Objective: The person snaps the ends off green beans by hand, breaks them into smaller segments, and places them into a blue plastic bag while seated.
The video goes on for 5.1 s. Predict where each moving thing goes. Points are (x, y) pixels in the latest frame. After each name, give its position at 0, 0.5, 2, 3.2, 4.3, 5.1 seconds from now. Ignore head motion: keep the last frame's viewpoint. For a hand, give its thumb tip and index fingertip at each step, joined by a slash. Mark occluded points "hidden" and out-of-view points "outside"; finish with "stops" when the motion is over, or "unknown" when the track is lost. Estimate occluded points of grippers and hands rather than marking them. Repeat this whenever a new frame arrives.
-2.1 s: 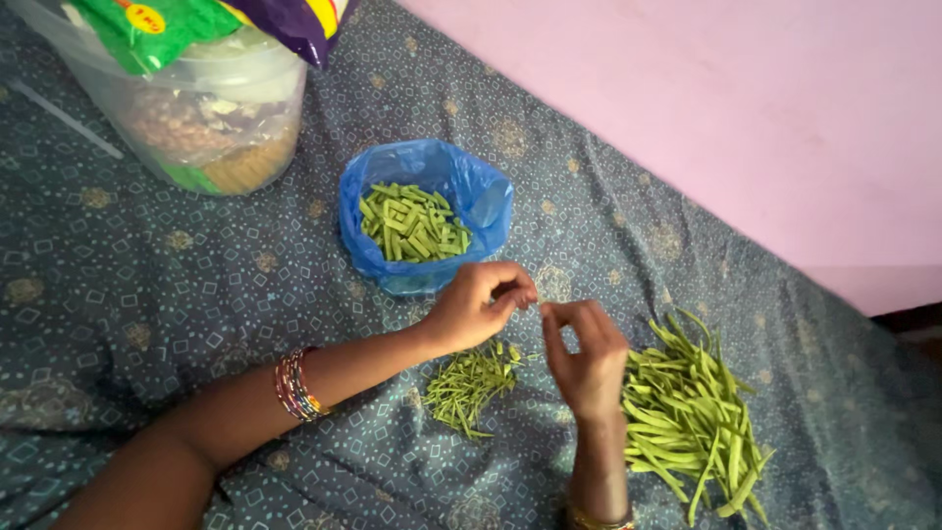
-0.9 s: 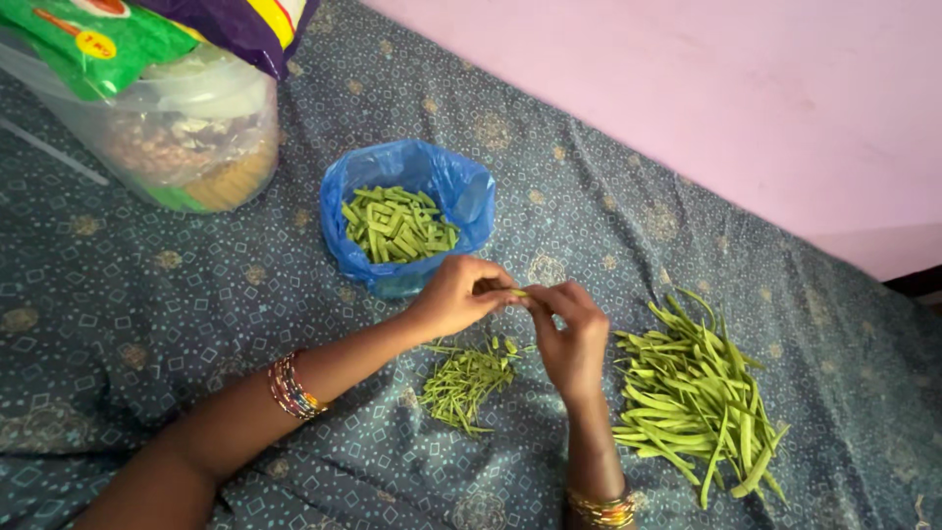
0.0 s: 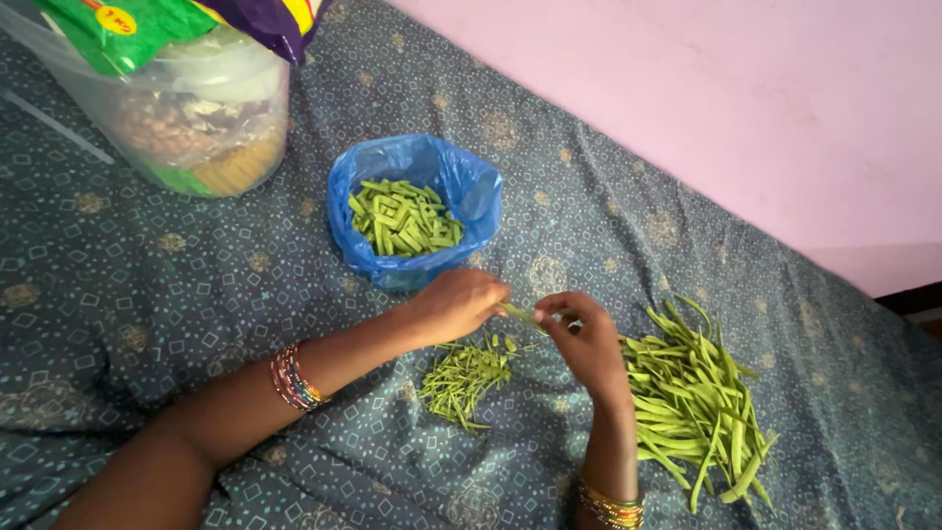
green bean: (518, 312) (537, 299) (526, 290) hidden hidden hidden
green bean: hidden hidden hidden (622, 314) (480, 319) (514, 308)
green bean: hidden hidden hidden (673, 289) (579, 321) (540, 300)
left hand: (500, 312)/(498, 306) (528, 305)/(528, 309) (523, 291)/(527, 316) (503, 244)/(502, 241) (485, 320)/(494, 296) (511, 305)/(481, 297)
right hand: (538, 314)/(539, 308) (558, 304)/(552, 298) (587, 285)/(579, 281) (667, 308)/(671, 298) (599, 310)/(611, 292) (538, 317)/(534, 311)

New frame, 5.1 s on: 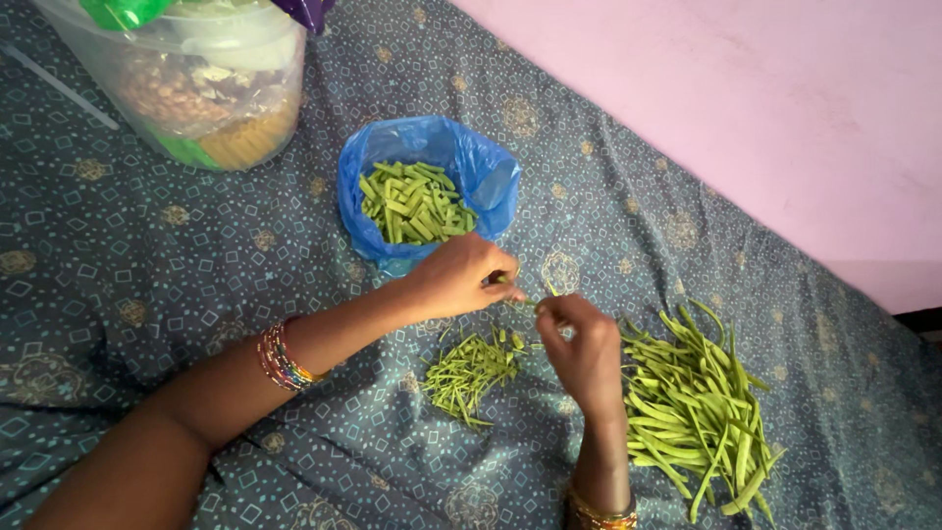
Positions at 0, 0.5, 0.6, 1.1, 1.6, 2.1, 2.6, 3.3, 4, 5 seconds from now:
green bean: (524, 302) (528, 311) (519, 314) (529, 305) (451, 165) hidden hidden hidden hidden hidden
green bean: (552, 291) (552, 291) (552, 291) (569, 309) (579, 319) (555, 321) (534, 298) (493, 284) (545, 306) (517, 295)
left hand: (522, 299)/(490, 288) (518, 320)/(505, 309) (522, 325)/(509, 310) (517, 284)/(524, 292) (466, 164)/(463, 164) (548, 309)/(556, 305) (532, 308)/(527, 300) (501, 233)/(503, 247) (539, 308)/(540, 300) (523, 252)/(516, 257)
right hand: (548, 313)/(545, 306) (548, 327)/(549, 304) (533, 321)/(527, 307) (543, 301)/(544, 293) (601, 347)/(607, 335) (563, 332)/(562, 321) (555, 309)/(548, 290) (503, 315)/(501, 311) (569, 302)/(573, 295) (512, 321)/(536, 298)

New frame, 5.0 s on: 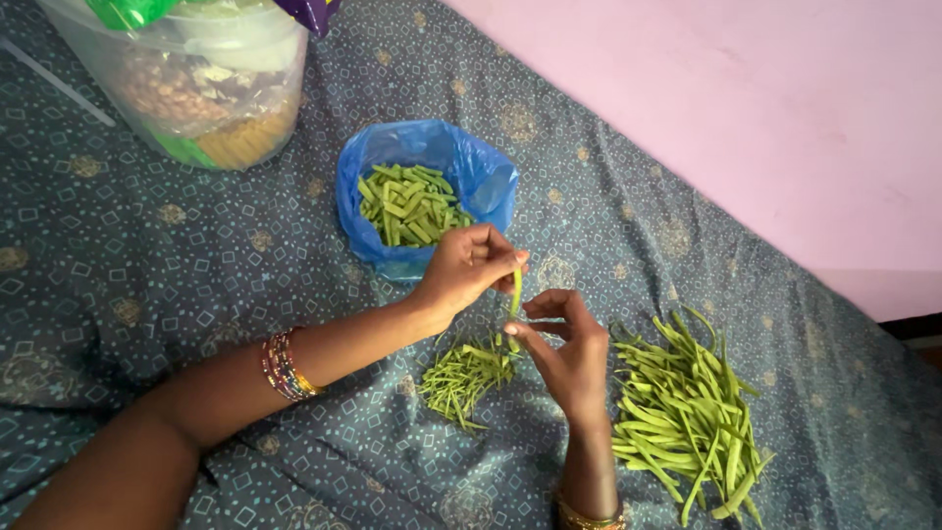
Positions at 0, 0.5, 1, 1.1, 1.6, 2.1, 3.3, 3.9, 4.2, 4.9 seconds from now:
green bean: (515, 299) (523, 307) (541, 296) (535, 292) (534, 305) (528, 275) hidden hidden hidden hidden
green bean: hidden hidden hidden hidden hidden hidden (661, 324) (523, 286) (518, 302) (530, 300)
left hand: (521, 256)/(514, 261) (497, 314)/(495, 310) (536, 308)/(541, 303) (534, 305)/(538, 300) (509, 304)/(530, 299) (535, 287)/(534, 279) (461, 196)/(468, 163) (528, 297)/(533, 289) (527, 313)/(527, 307) (527, 307)/(528, 305)
right hand: (509, 325)/(533, 303) (539, 315)/(534, 309) (584, 299)/(584, 292) (650, 299)/(650, 291) (538, 310)/(533, 309) (539, 325)/(545, 308) (666, 340)/(662, 330) (539, 311)/(529, 295) (552, 308)/(550, 290) (545, 303)/(541, 294)

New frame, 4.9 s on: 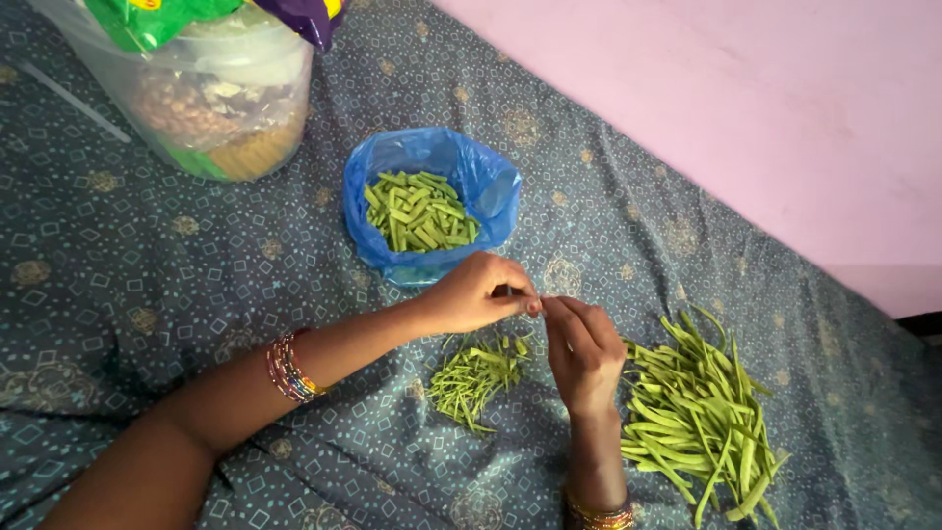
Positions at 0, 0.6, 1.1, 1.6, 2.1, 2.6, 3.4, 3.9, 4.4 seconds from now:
green bean: (536, 302) (480, 318) (487, 331) (508, 295) (544, 300) (535, 324) (532, 328) (503, 311) hidden
curved green bean: (712, 319) (712, 319) (712, 319) (712, 319) (712, 319) (712, 319) (712, 319) (731, 320) (749, 320)
left hand: (533, 309)/(534, 307) (526, 274)/(520, 285) (532, 297)/(524, 306) (519, 246)/(509, 254) (521, 298)/(520, 299) (523, 323)/(515, 324) (537, 325)/(532, 336) (514, 294)/(514, 313) (471, 182)/(448, 188)
right hand: (551, 305)/(547, 296) (535, 312)/(549, 294) (538, 307)/(541, 304) (504, 334)/(517, 295) (568, 310)/(565, 301) (561, 321)/(556, 314) (656, 305)/(647, 299) (690, 306)/(698, 300) (732, 330)/(733, 326)

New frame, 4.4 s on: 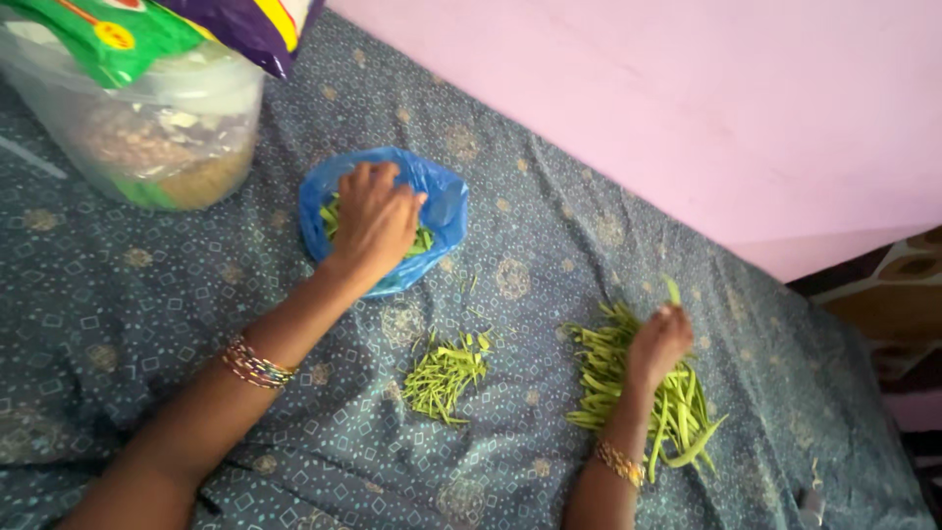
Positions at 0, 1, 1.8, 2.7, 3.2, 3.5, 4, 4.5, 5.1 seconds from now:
curved green bean: (673, 294) (457, 336) (478, 281) (502, 320) (515, 357) (493, 338) (483, 326) (508, 364) (454, 283)
left hand: (425, 196)/(404, 202) (492, 298)/(491, 299) (470, 248)/(474, 239) (483, 325)/(480, 323) (499, 361)/(494, 364) (483, 341)/(475, 342) (479, 326)/(469, 326) (506, 356)/(501, 374) (462, 258)/(459, 281)
right hand: (660, 305)/(661, 302) (509, 299)/(512, 297) (515, 305)/(513, 298) (525, 322)/(510, 321) (603, 286)/(598, 284) (502, 335)/(491, 333) (490, 337)/(482, 337) (577, 285)/(568, 281) (614, 309)/(621, 290)

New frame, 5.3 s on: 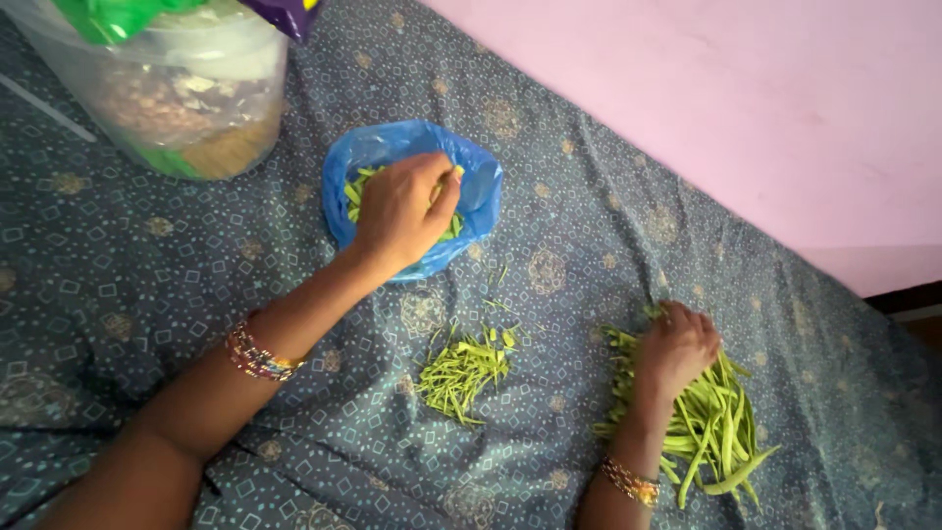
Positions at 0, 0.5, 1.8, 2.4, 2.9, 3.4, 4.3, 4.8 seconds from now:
green bean: (653, 312) (504, 285) (508, 298) (513, 282) (527, 318) (507, 317) (484, 312) hidden
left hand: (461, 180)/(448, 189) (513, 276)/(521, 282) (503, 256)/(503, 263) (506, 266)/(515, 257) (513, 322)/(505, 328) (490, 317)/(492, 314) (500, 290)/(500, 308) (442, 215)/(440, 196)
right hand: (669, 317)/(667, 303) (479, 339)/(466, 317) (513, 342)/(516, 308) (527, 309)/(522, 304) (610, 290)/(603, 288) (516, 323)/(505, 329) (587, 296)/(594, 280) (655, 325)/(657, 310)

